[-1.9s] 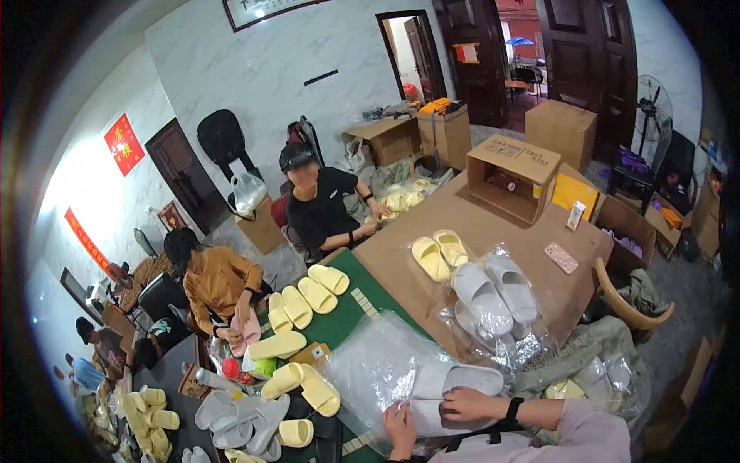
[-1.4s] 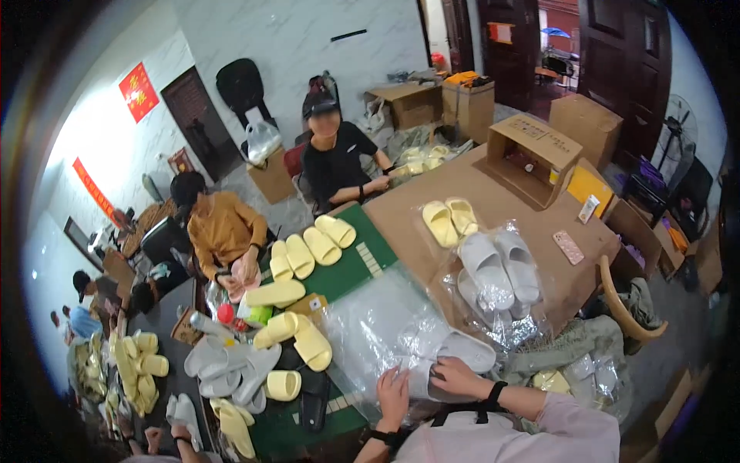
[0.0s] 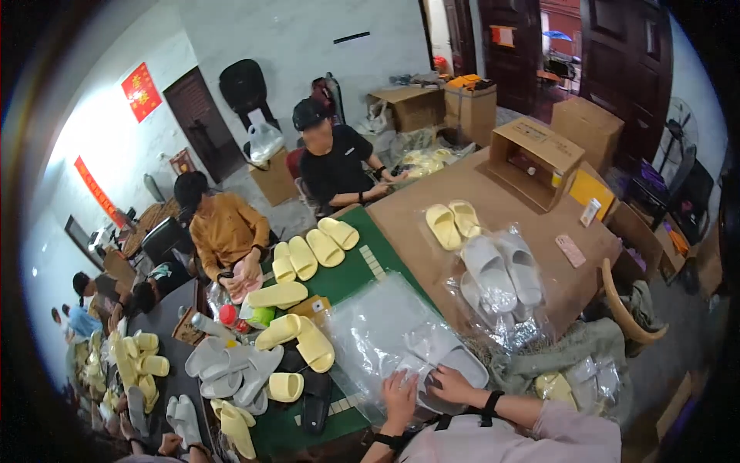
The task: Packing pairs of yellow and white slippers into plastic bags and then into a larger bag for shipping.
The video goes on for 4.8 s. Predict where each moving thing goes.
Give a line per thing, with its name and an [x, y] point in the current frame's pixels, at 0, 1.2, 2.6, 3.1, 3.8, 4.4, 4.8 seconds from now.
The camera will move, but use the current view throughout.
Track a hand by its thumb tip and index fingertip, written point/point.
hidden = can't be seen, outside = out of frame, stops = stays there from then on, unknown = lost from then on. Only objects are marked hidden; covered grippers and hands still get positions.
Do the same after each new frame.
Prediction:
pair of white slippers: [445, 366] [431, 365] [435, 363] [427, 367] [406, 378] [427, 360] [423, 372]
clear plastic bag: [384, 338] [376, 347] [376, 336] [380, 337] [364, 352] [377, 337] [379, 335]
left hand: [414, 384]/[415, 375] [406, 386]/[406, 378] [397, 390]/[397, 380] [380, 386]/[370, 374] [346, 378]/[356, 367] [385, 383]/[376, 367] [381, 384]/[375, 370]
right hand: [429, 389]/[433, 378] [433, 384]/[436, 374] [424, 378]/[428, 371] [427, 373]/[429, 365] [372, 363]/[363, 367] [420, 380]/[421, 369] [428, 381]/[432, 375]

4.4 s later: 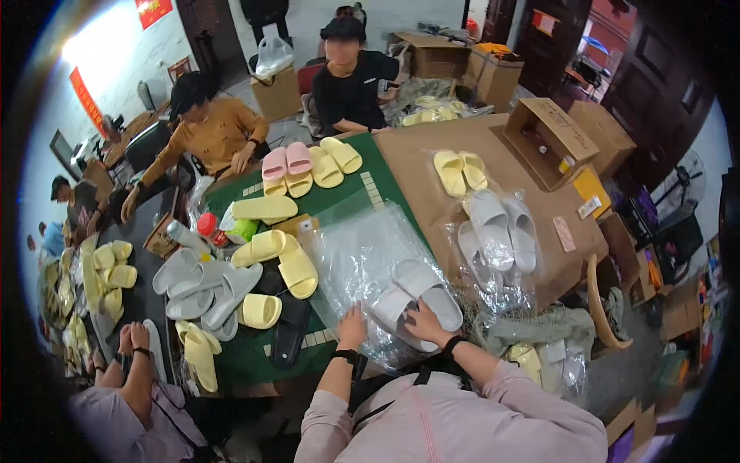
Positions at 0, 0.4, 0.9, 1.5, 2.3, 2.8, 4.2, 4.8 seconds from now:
pair of white slippers: [416, 303] [412, 315] [427, 323] [426, 312] [399, 282] [409, 316] [456, 190] [449, 194]
clear plastic bag: [370, 269] [373, 267] [382, 273] [374, 268] [379, 276] [390, 308] [461, 193] [450, 197]
left hand: [368, 320]/[361, 301] [363, 320]/[360, 304] [353, 288]/[351, 284] [385, 309]/[383, 292] [411, 325]/[416, 309] [380, 310]/[388, 303] [396, 330]/[392, 320] [398, 345]/[393, 338]
right hand: [405, 323]/[406, 312] [415, 325]/[418, 320] [443, 320]/[437, 319] [422, 312]/[423, 312] [390, 310]/[387, 293] [424, 323]/[432, 304] [518, 188]/[510, 188] [422, 304]/[424, 293]

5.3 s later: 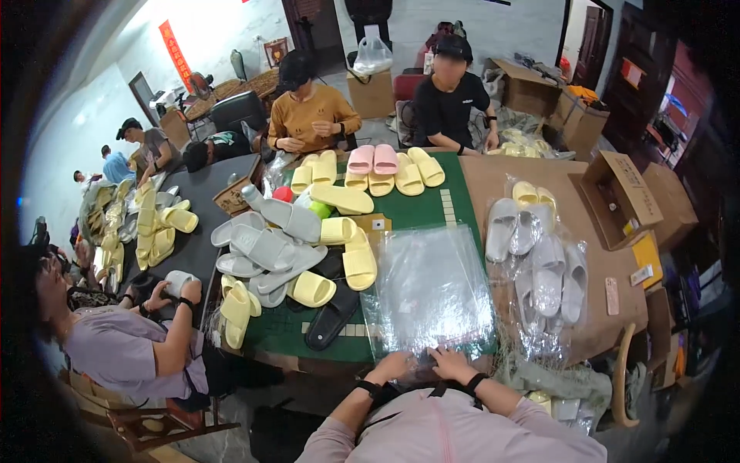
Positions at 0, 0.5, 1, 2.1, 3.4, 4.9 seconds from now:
pair of white slippers: [275, 234] [275, 234] [282, 232] [443, 283] stops
stack of bagged slippers: [553, 281] [553, 281] [553, 281] [553, 281] [541, 289] [533, 284]
left hand: [416, 364]/[414, 359] [323, 292]/[317, 279] [280, 258]/[262, 251] [434, 347]/[431, 328] [443, 374]/[438, 364] [457, 368]/[456, 360]
right hand: [435, 370]/[431, 350] [431, 372]/[432, 356] [432, 374]/[434, 357] [453, 360]/[454, 355] [558, 316]/[554, 315] [534, 320]/[523, 316]

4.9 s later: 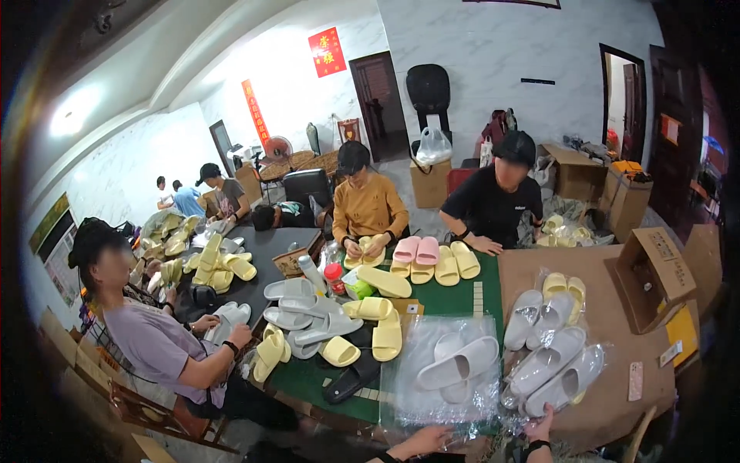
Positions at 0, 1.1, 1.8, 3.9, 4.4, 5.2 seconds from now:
stack of bagged slippers: [555, 373] [557, 372] [558, 378] [566, 377] [588, 394] [578, 404]
left hand: [451, 438]/[454, 432] outside unknown
right hand: [547, 408]/[538, 404] [552, 405]/[542, 404] [544, 411]/[538, 408] [565, 411]/[558, 406] [595, 420]/[587, 413] [573, 441]/[571, 431]

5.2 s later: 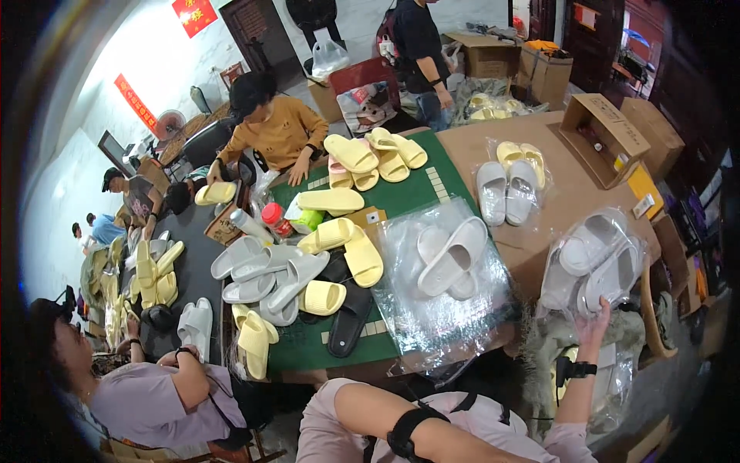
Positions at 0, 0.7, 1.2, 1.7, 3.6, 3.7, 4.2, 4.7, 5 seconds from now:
stack of bagged slippers: [595, 262] [613, 291] [655, 369] [582, 410] [586, 366] [579, 365] [565, 373] stops
large green woven sack: [584, 365] [584, 365] [584, 365] [627, 370] [653, 352] [646, 349] [634, 333] [654, 330] [660, 333]
right hand: [603, 299]/[594, 291] [615, 342]/[610, 329] [635, 418]/[631, 409] outside/[557, 457] [594, 356]/[596, 362] [591, 359]/[595, 364] [581, 358]/[588, 360] stops

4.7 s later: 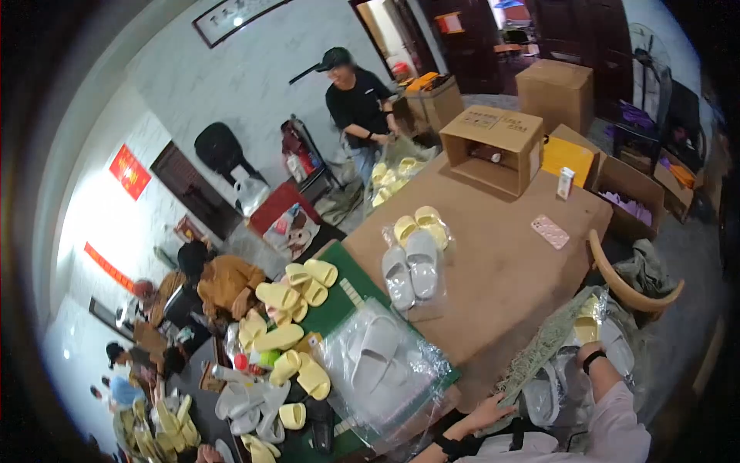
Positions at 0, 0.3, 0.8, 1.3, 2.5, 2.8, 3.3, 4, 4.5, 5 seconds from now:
pair of white slippers: [409, 270] [409, 270] [409, 270] [409, 270] [409, 270] [409, 270] [420, 270] [417, 282] [455, 284] [479, 286]
clear plastic bag: [412, 273] [412, 273] [412, 273] [412, 273] [412, 273] [412, 273] [422, 273] [420, 285] [458, 285] [482, 288]
stack of bagged slippers: [560, 384] [555, 387] [578, 364] [578, 364] [578, 364] [578, 364] [578, 364] hidden hidden hidden
bagged pair of yellow slippers: [421, 229] [421, 229] [421, 229] [421, 229] [421, 229] [421, 229] [421, 231] [427, 238] [456, 237] [502, 246]
large green woven sack: [572, 361] [581, 361] [581, 367] [550, 382] [558, 311] [558, 311] [558, 311] [558, 311] hidden hidden
left hand: [515, 405]/[507, 400] [506, 406]/[499, 404] [491, 401]/[494, 394] [489, 390]/[490, 384] [479, 371]/[483, 368] [483, 368]/[488, 362] [480, 382]/[487, 369] [465, 394]/[469, 373] [485, 394]/[482, 392] [483, 403]/[479, 402]
right hand: [581, 361]/[586, 358] [574, 367]/[579, 367] [423, 442]/[407, 421] outside [440, 288]/[442, 290] [436, 272]/[439, 268] [453, 259]/[473, 244] [451, 275]/[450, 277] [488, 262]/[482, 260] [510, 254]/[505, 252]

